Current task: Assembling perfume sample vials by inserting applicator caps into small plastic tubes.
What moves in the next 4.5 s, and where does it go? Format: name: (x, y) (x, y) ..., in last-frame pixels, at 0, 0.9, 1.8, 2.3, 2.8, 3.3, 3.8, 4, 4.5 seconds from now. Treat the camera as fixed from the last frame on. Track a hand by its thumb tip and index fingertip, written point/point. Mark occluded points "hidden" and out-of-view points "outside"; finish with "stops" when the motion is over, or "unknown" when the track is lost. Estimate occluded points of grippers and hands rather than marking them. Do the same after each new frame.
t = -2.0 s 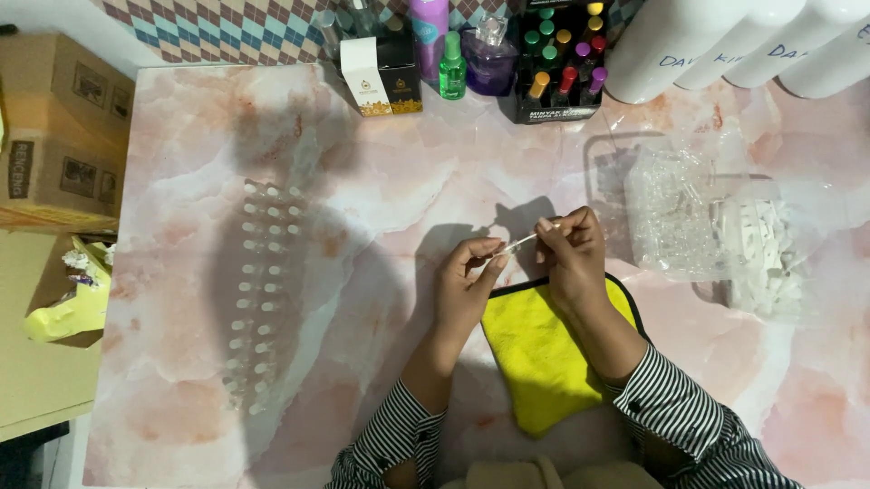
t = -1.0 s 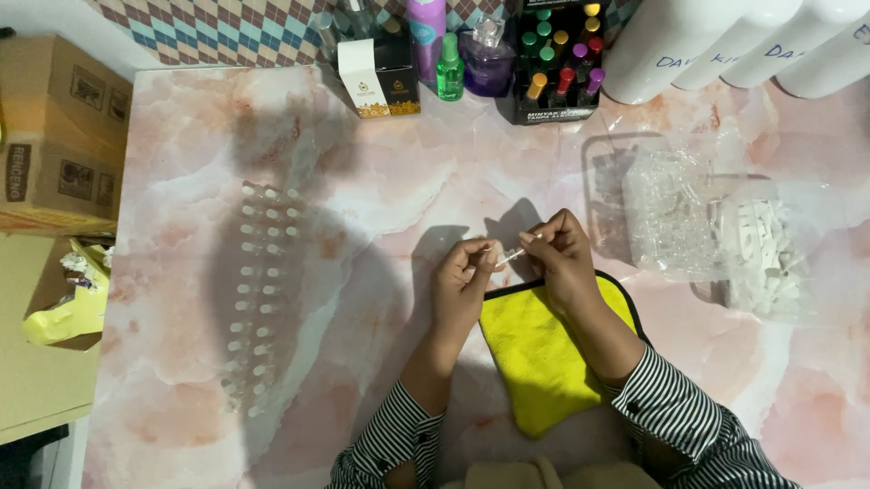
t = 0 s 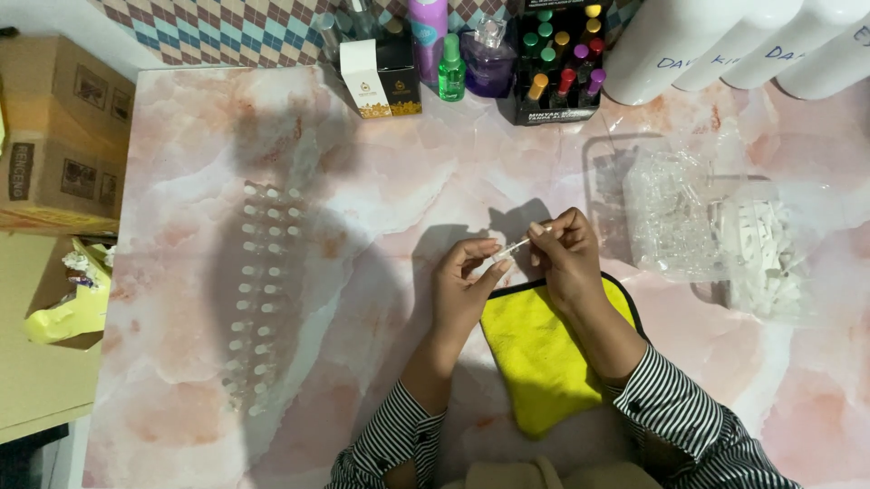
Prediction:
left hand: (513, 262)/(497, 245) (509, 259)/(503, 243) (510, 257)/(496, 240) (497, 251)/(499, 242) (511, 259)/(498, 243) (512, 259)/(498, 242) (498, 253)/(496, 243) stops
right hand: (533, 226)/(550, 230) (520, 238)/(543, 225) (529, 236)/(545, 227) (530, 233)/(547, 227) (527, 234)/(546, 231) (545, 222)/(562, 221) (533, 232)/(553, 231) stops

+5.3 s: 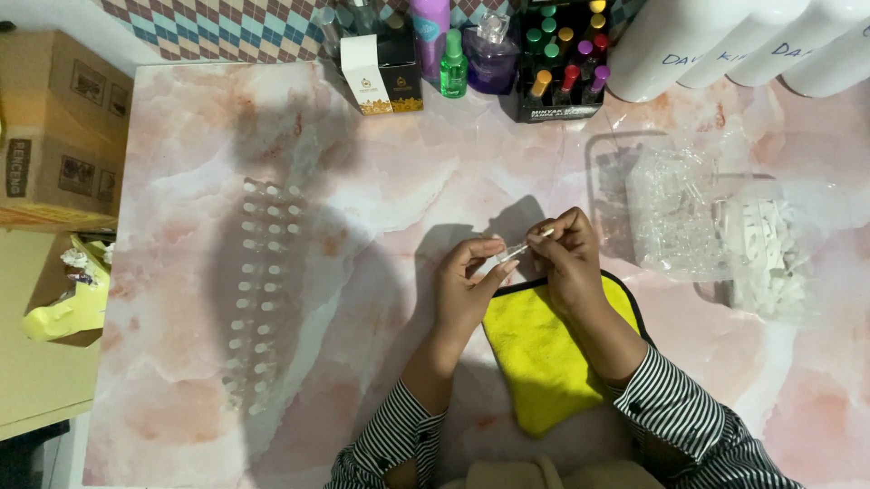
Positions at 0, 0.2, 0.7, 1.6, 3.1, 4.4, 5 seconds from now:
left hand: (520, 263)/(502, 245) (512, 257)/(502, 243) (497, 252)/(503, 245) (519, 263)/(502, 244) (520, 262)/(501, 242) (501, 253)/(502, 241) (516, 256)/(506, 241)
right hand: (531, 234)/(554, 236) (529, 231)/(551, 231) (544, 229)/(561, 225) (529, 230)/(551, 231) (543, 222)/(568, 229) (541, 228)/(558, 229) (532, 228)/(549, 230)

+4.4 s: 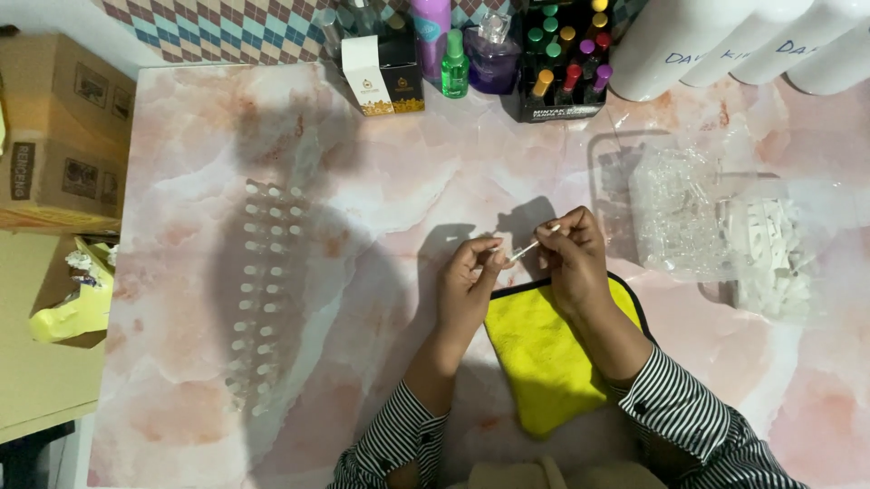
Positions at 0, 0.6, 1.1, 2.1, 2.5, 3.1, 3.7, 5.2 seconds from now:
white cotton swab: (534, 243) (530, 241) (531, 243) (494, 248) (499, 268) stops
small clear sample vial: (499, 261) (508, 254) (513, 256) (508, 251) (640, 300) (793, 320) (687, 321) (508, 256)
white applicator cap: hidden hidden hidden hidden hidden (758, 267) (747, 294) (521, 244)
left hand: (502, 253)/(503, 241) (517, 256)/(507, 241) (519, 261)/(504, 241) (514, 262)/(516, 245) (664, 314)/(672, 293) (829, 345)/(825, 330) (708, 341)/(721, 321) (519, 265)/(508, 250)
right hand: (542, 228)/(559, 229) (533, 228)/(550, 230) (531, 231)/(548, 229) (511, 259)/(511, 247) (706, 296)/(705, 281) (765, 283)/(770, 273) (754, 310)/(778, 303) (545, 228)/(528, 244)

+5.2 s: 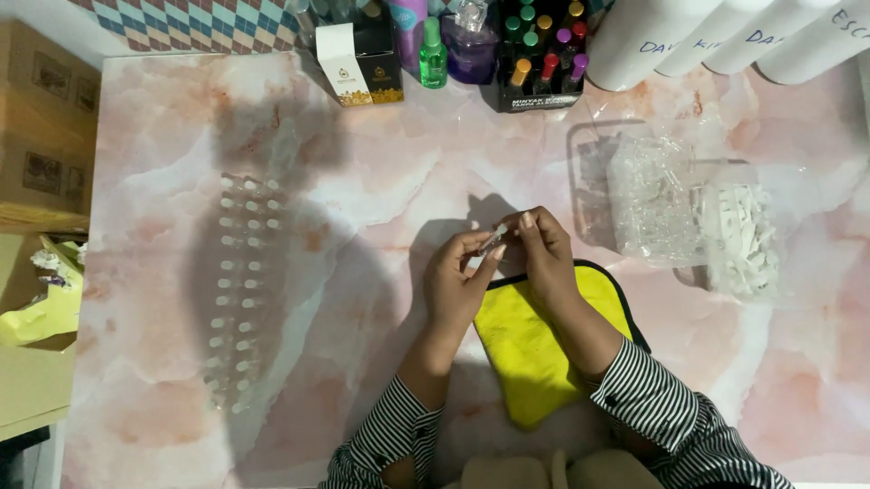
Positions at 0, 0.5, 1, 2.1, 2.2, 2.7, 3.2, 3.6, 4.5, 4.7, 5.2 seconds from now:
small clear sample vial: (489, 242) (488, 241) (487, 241) (414, 244) (382, 246) (288, 242) (276, 241) stops
white applicator cap: (502, 230) (498, 231) (496, 232) (417, 235) (381, 239) (286, 236) (274, 235) (282, 236) stops
left hand: (500, 250)/(489, 235) (495, 248)/(487, 236) (492, 250)/(485, 237) (412, 291)/(388, 258) (380, 293)/(351, 262) (280, 297)/(263, 272) (269, 294)/(260, 275) (282, 296)/(268, 270) (593, 311)/(589, 274) (663, 286)/(664, 260) (677, 250)/(666, 243)
right hand: (525, 213)/(508, 229) (511, 227)/(500, 230) (507, 233)/(505, 228) (400, 254)/(409, 240) (363, 258)/(369, 243) (276, 254)/(272, 242) (260, 256)/(264, 240) (279, 249)/(284, 238) (574, 265)/(572, 252) (662, 245)/(667, 230) (658, 231)/(647, 206)

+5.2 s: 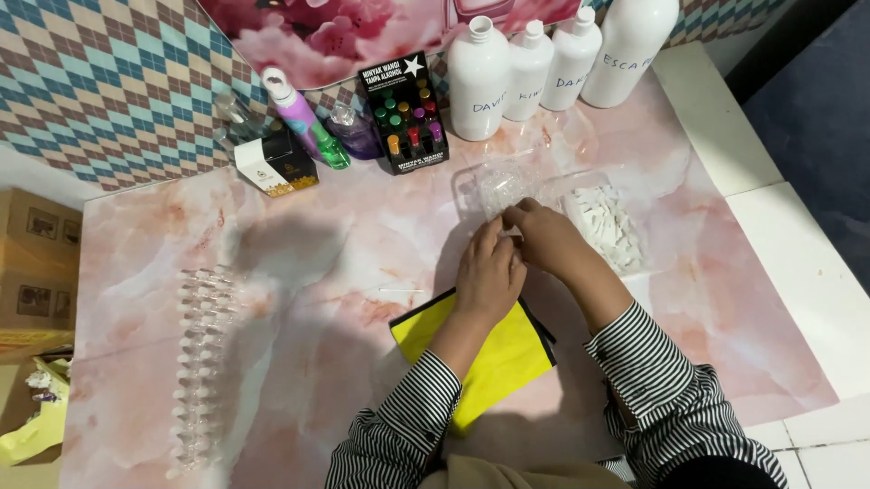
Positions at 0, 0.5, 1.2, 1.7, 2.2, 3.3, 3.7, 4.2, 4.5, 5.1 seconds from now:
white cotton swab: (400, 289) (400, 289) (396, 289) (411, 244) (408, 261) stops
small clear sample vial: hidden (511, 225) (359, 286) (360, 276) (374, 275) (373, 269) stops
left hand: (516, 255)/(512, 252) (517, 257)/(514, 230) (363, 281)/(357, 274) (367, 273)/(357, 263) (383, 274)/(370, 265) (379, 271)/(374, 261) (377, 269)/(373, 261) (381, 272)/(373, 262) (375, 269)/(377, 264) (384, 273)/(376, 261)
right hand: (519, 244)/(506, 227) (524, 225)/(513, 211) (407, 303)/(392, 290) (397, 257)/(390, 251) (396, 256)/(408, 242) (404, 246)/(415, 240) (405, 250)/(414, 243) (400, 250)/(413, 244) (400, 251)/(412, 246) (402, 244)/(417, 242)

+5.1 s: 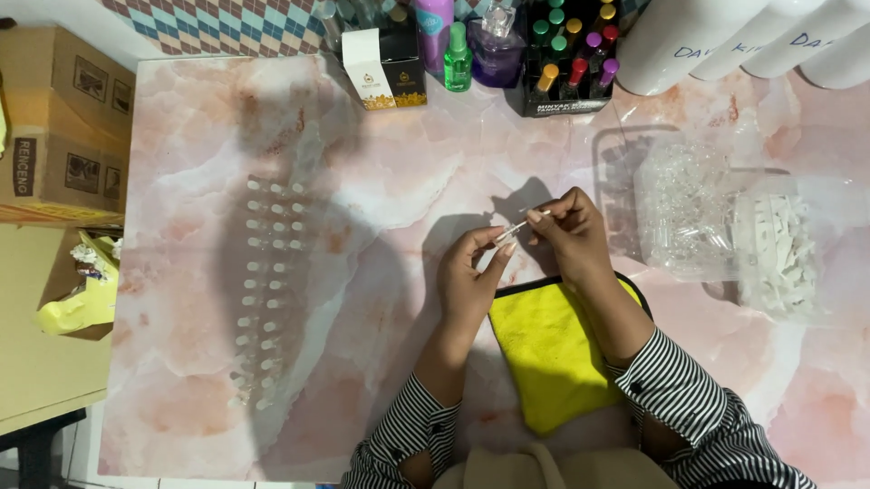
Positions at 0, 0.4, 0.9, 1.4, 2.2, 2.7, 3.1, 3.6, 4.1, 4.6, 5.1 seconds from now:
left hand: (512, 246)/(503, 229) (508, 240)/(512, 248) (509, 243)/(502, 230) (511, 243)/(501, 231) (511, 245)/(503, 233) (510, 241)/(505, 236) (508, 240)/(506, 234) (510, 244)/(500, 234) (507, 243)/(509, 258) (491, 237)/(493, 225) (512, 245)/(499, 230)

